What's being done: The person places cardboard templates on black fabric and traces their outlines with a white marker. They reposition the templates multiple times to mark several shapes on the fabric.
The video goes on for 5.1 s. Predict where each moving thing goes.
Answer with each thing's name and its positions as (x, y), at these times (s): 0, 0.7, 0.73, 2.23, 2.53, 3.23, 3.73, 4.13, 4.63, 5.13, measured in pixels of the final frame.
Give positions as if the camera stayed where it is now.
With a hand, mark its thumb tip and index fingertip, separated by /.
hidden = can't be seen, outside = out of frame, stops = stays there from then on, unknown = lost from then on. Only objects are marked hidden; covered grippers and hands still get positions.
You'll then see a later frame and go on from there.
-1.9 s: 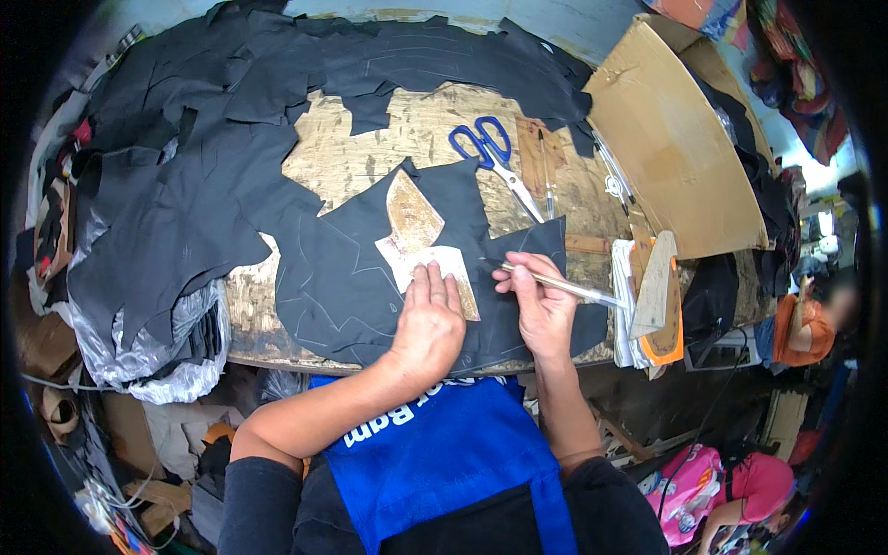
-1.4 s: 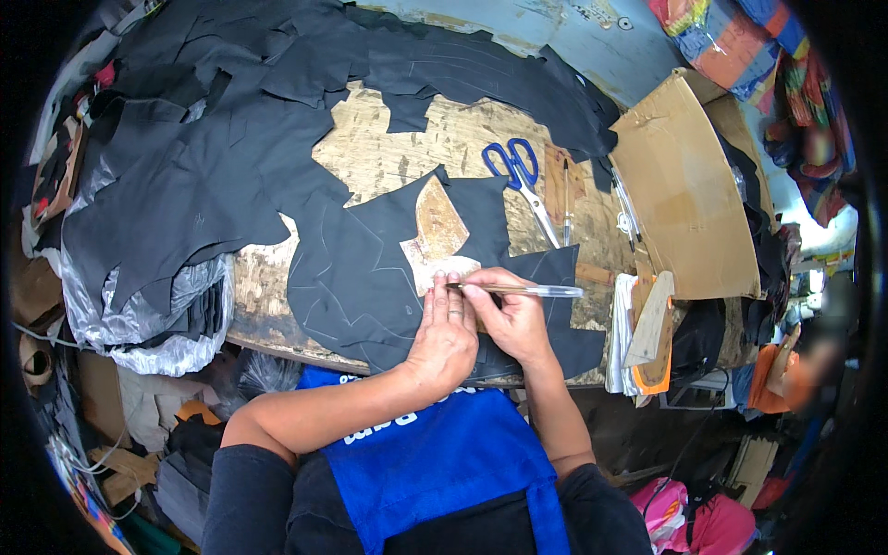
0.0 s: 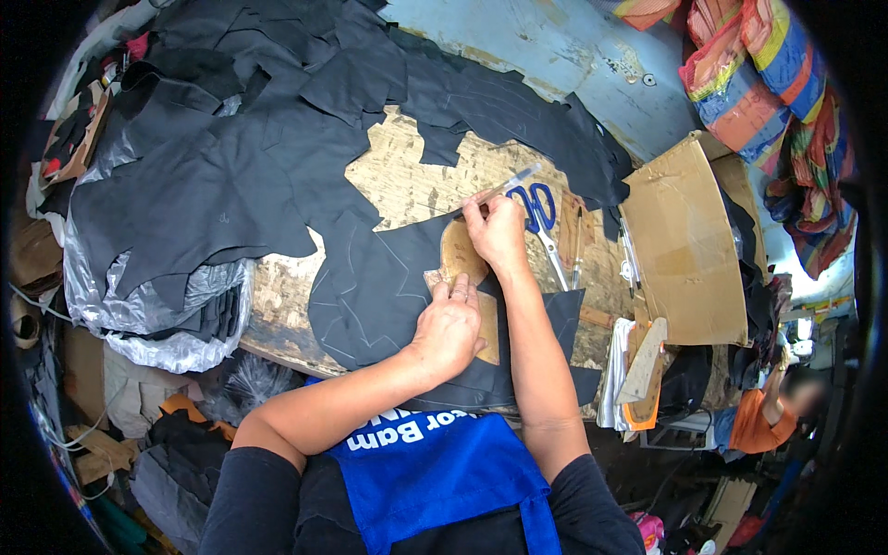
white marking pen: (499, 190) (538, 272) (542, 269) (492, 335) (493, 337) (554, 368) (536, 362) (536, 355) (531, 421) (590, 390)
wing-shaped cardboard template: (462, 277) (464, 279) (465, 274) (463, 284) (464, 283) (469, 292) (327, 291) (326, 305) (485, 343) (639, 358)
wide black fabric piece with zigzag outlines: (405, 294) (405, 294) (405, 294) (405, 294) (405, 294) (405, 294) (405, 294) (405, 294) (405, 294) (444, 308)
left hand: (477, 342)/(468, 282) (477, 345)/(467, 284) (477, 344)/(467, 284) (433, 287)/(459, 277) (435, 288)/(460, 280) (449, 298)/(455, 280) (323, 318)/(311, 272) (290, 297)/(277, 252) (408, 340)/(390, 287) (341, 298)/(306, 238)
right hand: (465, 200)/(470, 204) (498, 257)/(496, 262) (500, 262)/(498, 266) (448, 327)/(450, 322) (451, 330)/(453, 325) (509, 345)/(509, 342) (494, 338)/(498, 337) (497, 335)/(493, 331) (487, 372)/(502, 344) (583, 351)/(602, 343)

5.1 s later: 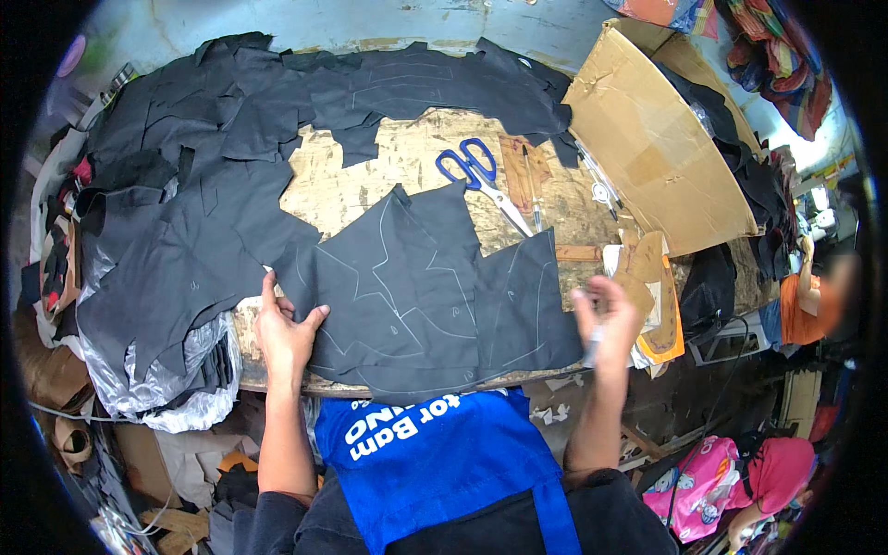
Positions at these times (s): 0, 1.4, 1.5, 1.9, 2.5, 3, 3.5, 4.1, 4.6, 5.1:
white marking pen: (597, 333) (629, 287) (631, 289) (537, 243) (521, 273) (624, 98) (446, 281) (556, 126) (550, 155) (568, 150)
wide black fabric piece with zigzag outlines: (423, 294) (343, 256) (339, 254) (361, 269) (371, 278) (419, 76) (402, 91) stops
rounded black fabric piece with traced outlines: (416, 384) (416, 384) (416, 384) (416, 384) (416, 384) (416, 384) (374, 307) (399, 95) (397, 113) (397, 113)
left hand: (321, 318)/(272, 276) (199, 288)/(191, 265) (195, 288)/(186, 264) (225, 277)/(227, 262) (240, 290)/(245, 265) (275, 95)/(252, 83) (293, 326)/(269, 319) (262, 125)/(231, 104) (307, 253)/(290, 233) (351, 155)/(316, 155)
right hand: (576, 295)/(595, 279) (576, 229)/(589, 218) (576, 229)/(589, 217) (499, 227)/(499, 223) (490, 249)/(499, 234) (582, 64)/(588, 64) (441, 263)/(447, 254) (539, 113)/(548, 116) (531, 167)/(549, 153) (571, 147)/(579, 135)

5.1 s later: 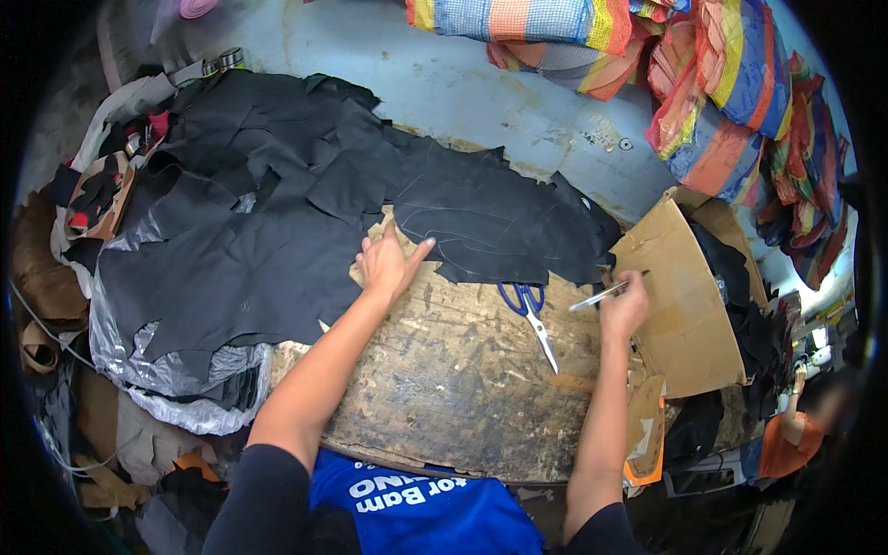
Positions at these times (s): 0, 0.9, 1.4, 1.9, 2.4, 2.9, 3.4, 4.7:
white marking pen: (604, 293) (575, 333) (622, 370) (558, 386) (516, 395) (526, 394) (500, 412) (534, 403)
small brown and white template: (574, 306) (592, 309) (578, 357) (498, 392) (456, 423) (444, 410) stops
rounded black fabric piece with traced outlines: (475, 225) (509, 190) (387, 362) (382, 347) stops
left hand: (423, 248)/(390, 234) (487, 142)/(476, 138) (375, 270)/(371, 258) (399, 375)/(391, 342) (457, 490)/(463, 459) (457, 488)/(455, 441) (465, 506)/(459, 453) (463, 507)/(451, 452)
right hand: (607, 291)/(615, 282) (589, 308)/(591, 297) (600, 330)/(607, 313) (520, 371)/(527, 350) (498, 392)/(505, 393) (488, 381)/(492, 378) (471, 400)/(483, 386) (482, 386)/(475, 376)

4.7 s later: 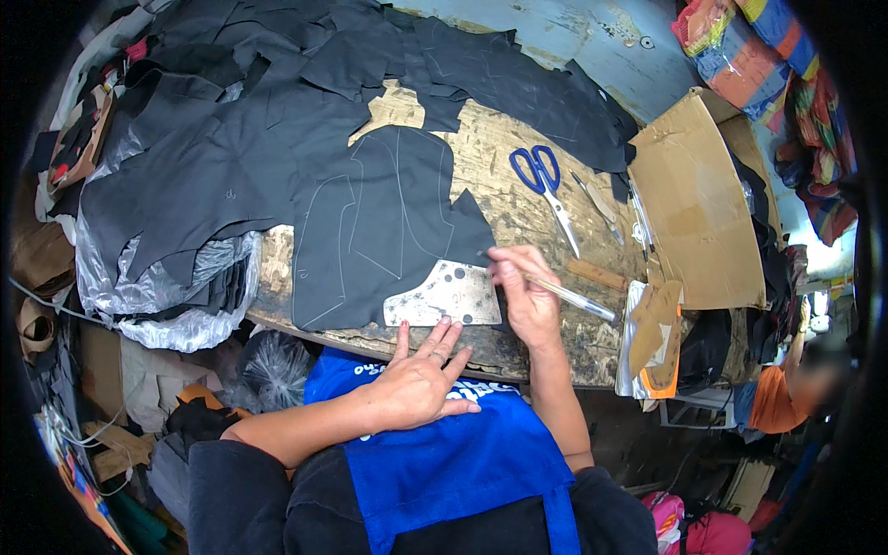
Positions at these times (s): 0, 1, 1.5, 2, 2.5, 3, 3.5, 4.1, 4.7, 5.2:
white marking pen: (555, 289) (428, 285) (477, 253) (544, 261) (555, 329) (475, 343) (499, 337) (522, 284) (496, 348) (551, 324)
small brown and white template: (450, 297) (466, 293) (430, 300) (452, 294) (464, 295) (459, 296) (461, 297) (451, 337) (440, 321) (465, 309)
left hand: (475, 411)/(462, 347) (472, 402)/(459, 352) (470, 391)/(461, 326) (470, 384)/(460, 321) (467, 319)/(460, 281) (460, 280)/(458, 267) (459, 280)/(456, 265) (442, 371)/(452, 338) (454, 360)/(456, 326) (274, 215)/(226, 181)
right hand: (498, 266)/(490, 256) (388, 302)/(394, 299) (440, 257)/(447, 255) (496, 262)/(502, 265) (510, 323)/(516, 327) (435, 333)/(442, 333) (453, 332)/(456, 328) (476, 272)/(476, 276) (462, 345)/(460, 319) (500, 308)/(510, 298)

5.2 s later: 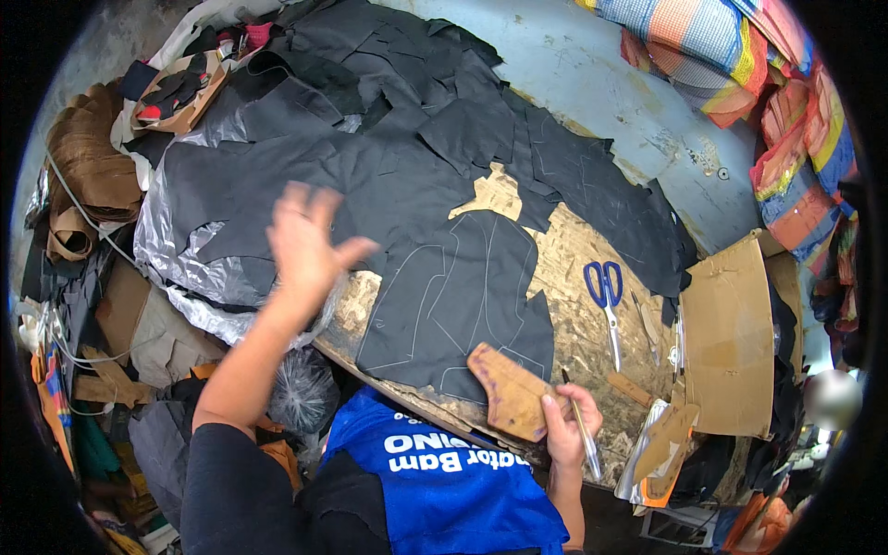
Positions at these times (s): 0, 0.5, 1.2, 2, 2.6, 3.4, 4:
white marking pen: (580, 423) (565, 423) (599, 450) (565, 459) (581, 459) (558, 387) (582, 321)
small brown and white template: (511, 393) (515, 383) (532, 387) (551, 390) (542, 377) (541, 366) (537, 371)
black fabric piece with small white mark: (277, 187) (320, 198) (529, 279) (449, 330) stops
left hand: (365, 258)/(329, 209) (256, 179)/(234, 165) (420, 187)/(437, 172) (439, 330)/(456, 305) (516, 438)/(532, 406) (531, 485)/(537, 433) (529, 416)/(546, 389)
right hand: (540, 399)/(551, 392) (542, 394)/(550, 390) (592, 404)/(604, 400) (553, 417)/(580, 401) (579, 421)/(586, 412) (522, 398)/(525, 395) (547, 335)/(551, 340)

